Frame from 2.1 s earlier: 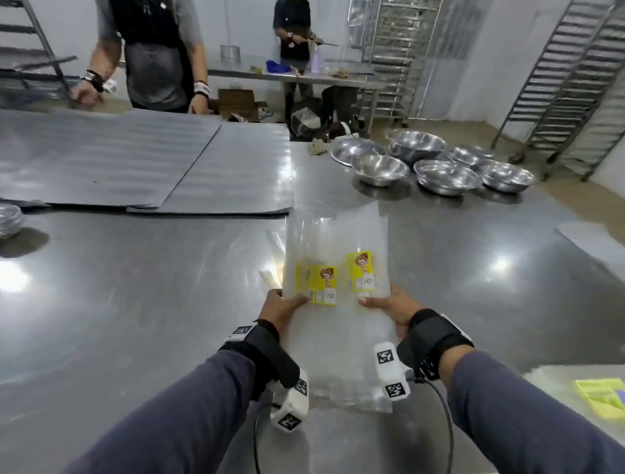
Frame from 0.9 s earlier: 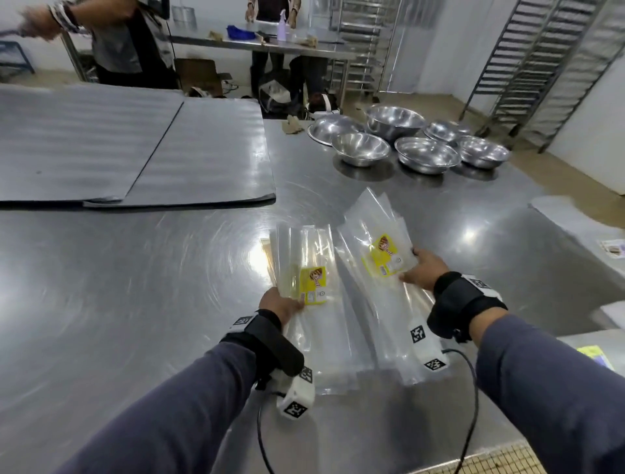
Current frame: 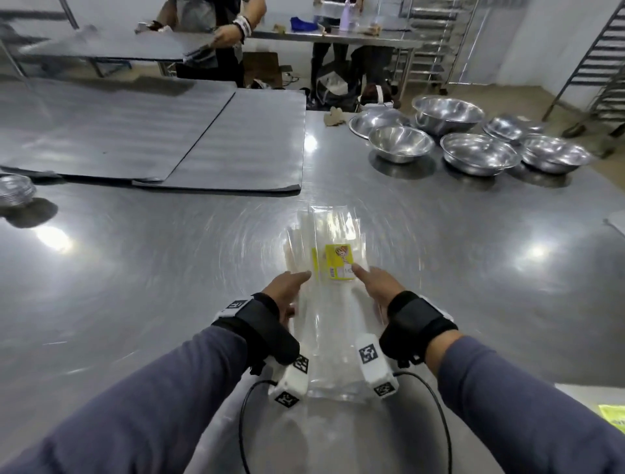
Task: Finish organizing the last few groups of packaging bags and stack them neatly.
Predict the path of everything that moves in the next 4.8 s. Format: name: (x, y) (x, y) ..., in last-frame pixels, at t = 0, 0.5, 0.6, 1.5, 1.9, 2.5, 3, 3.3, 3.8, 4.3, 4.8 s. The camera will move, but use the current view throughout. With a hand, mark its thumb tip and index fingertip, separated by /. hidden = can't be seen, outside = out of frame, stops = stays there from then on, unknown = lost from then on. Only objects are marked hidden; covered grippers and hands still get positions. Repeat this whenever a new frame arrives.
stack of clear bags with yellow labels: (330, 301) (326, 295) (327, 293) (327, 298) (328, 276) (345, 183) (355, 191) (357, 202) (361, 191) (361, 201) (365, 194)
left hand: (310, 275)/(299, 280) (313, 251)/(299, 260) (310, 250)/(296, 259) (321, 278)/(304, 291) (320, 275)/(311, 254) (341, 228)/(332, 192) (357, 226)/(330, 189) (358, 231)/(335, 198) (361, 217)/(334, 176) (364, 219)/(345, 189) (368, 200)/(341, 159)
right hand: (344, 261)/(358, 273) (339, 248)/(339, 254) (343, 245)/(344, 245) (325, 279)/(329, 282) (333, 270)/(334, 248) (343, 216)/(347, 187) (360, 216)/(373, 187) (371, 217)/(370, 194) (383, 191)/(383, 170) (366, 200)/(374, 179) (374, 191)/(383, 162)

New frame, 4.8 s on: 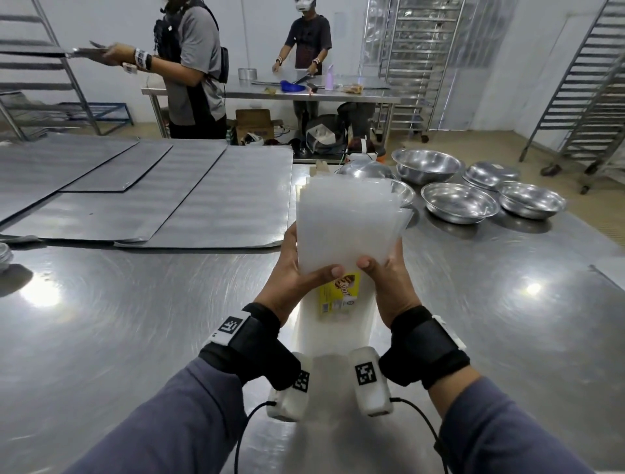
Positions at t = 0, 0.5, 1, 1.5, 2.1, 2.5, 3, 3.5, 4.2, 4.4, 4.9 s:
stack of clear bags with yellow labels: (340, 264) (342, 269) (338, 272) (341, 269) (346, 267) (344, 269) (345, 268) (341, 272) (363, 270) (377, 278) (359, 337)
left hand: (342, 273)/(316, 227) (343, 275)/(332, 241) (345, 272)/(329, 237) (342, 272)/(326, 239) (344, 277)/(327, 248) (343, 277)/(328, 254) (345, 270)/(327, 246) (347, 268)/(330, 242) (346, 312)/(335, 281) (336, 323)/(325, 295) (301, 334)/(289, 344)
right hand: (346, 265)/(358, 229) (357, 241)/(401, 194) (294, 211)/(322, 158) (444, 160)/(412, 159) (404, 263)/(362, 255) (381, 269)/(341, 272) (417, 210)/(372, 205) (334, 246)/(331, 139) (379, 221)/(375, 202) (424, 234)/(423, 224) (414, 321)/(413, 321)

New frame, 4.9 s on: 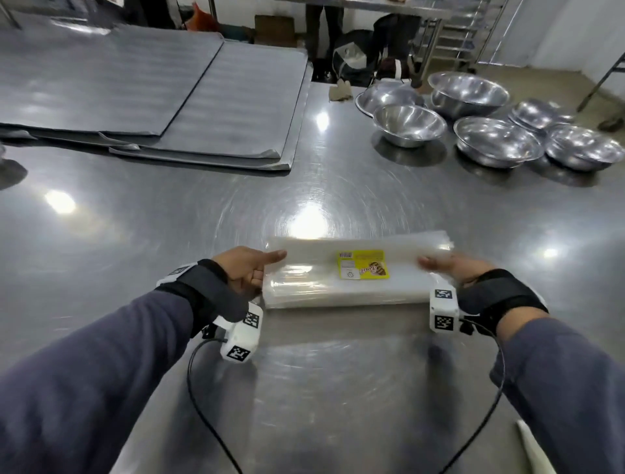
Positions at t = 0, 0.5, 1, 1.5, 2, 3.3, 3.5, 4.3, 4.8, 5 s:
stack of clear bags with yellow labels: (354, 271) (350, 271) (356, 276) (344, 246) (344, 243) (340, 267) stops
left hand: (293, 259)/(280, 269) (280, 267)/(269, 267) (281, 266)/(275, 274) (261, 240)/(257, 221) (264, 235)/(260, 221) (263, 253)/(261, 257) (272, 242)/(253, 240) (265, 291)/(286, 227) (265, 294)/(285, 230) (278, 302)/(281, 222)
right hand: (416, 261)/(415, 262) (407, 268)/(412, 276) (412, 277)/(432, 278) (417, 264)/(428, 244) (419, 262)/(429, 243) (415, 269)/(422, 272) (416, 257)/(430, 264) (410, 312)/(379, 233) (407, 317)/(379, 239) (404, 315)/(389, 228)

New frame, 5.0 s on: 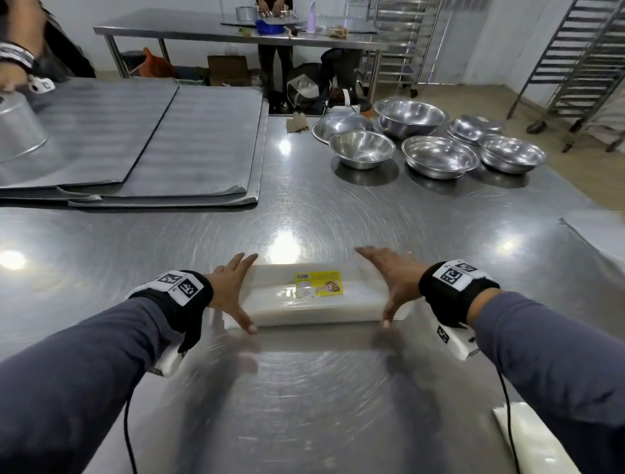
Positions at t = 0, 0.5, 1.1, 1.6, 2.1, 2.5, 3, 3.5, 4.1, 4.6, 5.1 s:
stack of clear bags with yellow labels: (315, 293) (315, 291) (315, 293) (315, 296) (312, 295) (313, 295) (311, 294) (311, 293) (314, 292) (314, 271) (316, 272)
left hand: (259, 334)/(254, 254) (239, 282)/(225, 290) (234, 296)/(224, 299) (240, 298)/(227, 301) (238, 293)/(222, 295) (238, 302)/(226, 300) (239, 299)/(228, 299) (239, 301)/(226, 305) (235, 294)/(232, 296) (228, 280)/(231, 269) (222, 277)/(225, 267)
right hand: (381, 327)/(356, 247) (382, 280)/(394, 280) (388, 291)/(399, 292) (387, 300)/(394, 299) (385, 311)/(385, 301) (389, 301)/(389, 293) (386, 318)/(383, 299) (384, 287)/(387, 290) (389, 286)/(396, 281) (391, 274)/(391, 257) (391, 277)/(393, 256)

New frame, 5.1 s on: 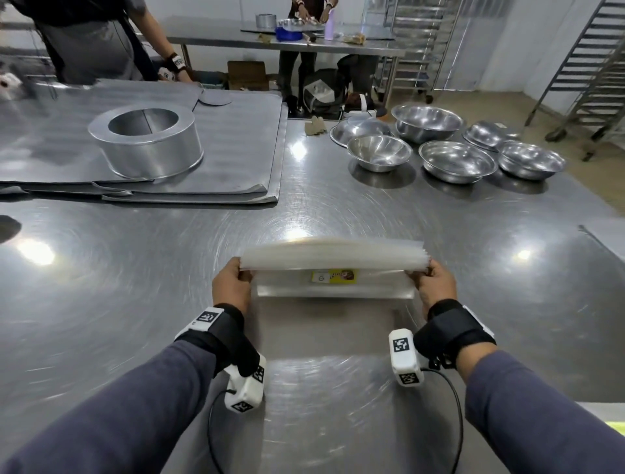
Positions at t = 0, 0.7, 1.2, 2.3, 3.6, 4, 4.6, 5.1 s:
stack of clear bags with yellow labels: (334, 269) (336, 268) (337, 263) (364, 413) (380, 453) (380, 449) (386, 465) outside
left hand: (246, 269)/(248, 261) (253, 269)/(253, 262) (255, 261)/(254, 267) (244, 401)/(244, 415) (269, 441)/(250, 434) (269, 443)/(253, 434) (287, 434)/(255, 419) outside/(285, 400)
right hand: (408, 276)/(410, 256) (413, 282)/(410, 258) (411, 267)/(418, 265) (487, 418)/(490, 425) (491, 433)/(516, 464) (506, 433)/(498, 417) (508, 440)/(503, 422) outside/(473, 386)

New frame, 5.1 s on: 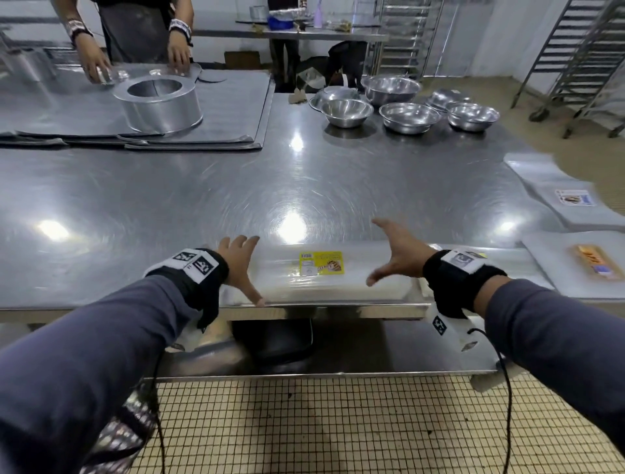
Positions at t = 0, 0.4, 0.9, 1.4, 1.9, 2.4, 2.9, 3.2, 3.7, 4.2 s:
left hand: (261, 305)/(255, 235) (246, 309)/(257, 245) (257, 235)/(225, 233) (244, 239)/(233, 262) (274, 255)/(267, 233) (273, 261)/(266, 243) (269, 252)/(257, 233) (245, 237)/(232, 244) (247, 241)/(236, 256) (248, 236)/(232, 244)
right hand: (364, 282)/(371, 219) (389, 305)/(358, 234) (372, 234)/(400, 214) (378, 242)/(401, 250) (359, 246)/(373, 226) (365, 260)/(378, 243) (365, 248)/(385, 228) (387, 235)/(408, 225) (380, 251)/(392, 254) (387, 247)/(397, 250)

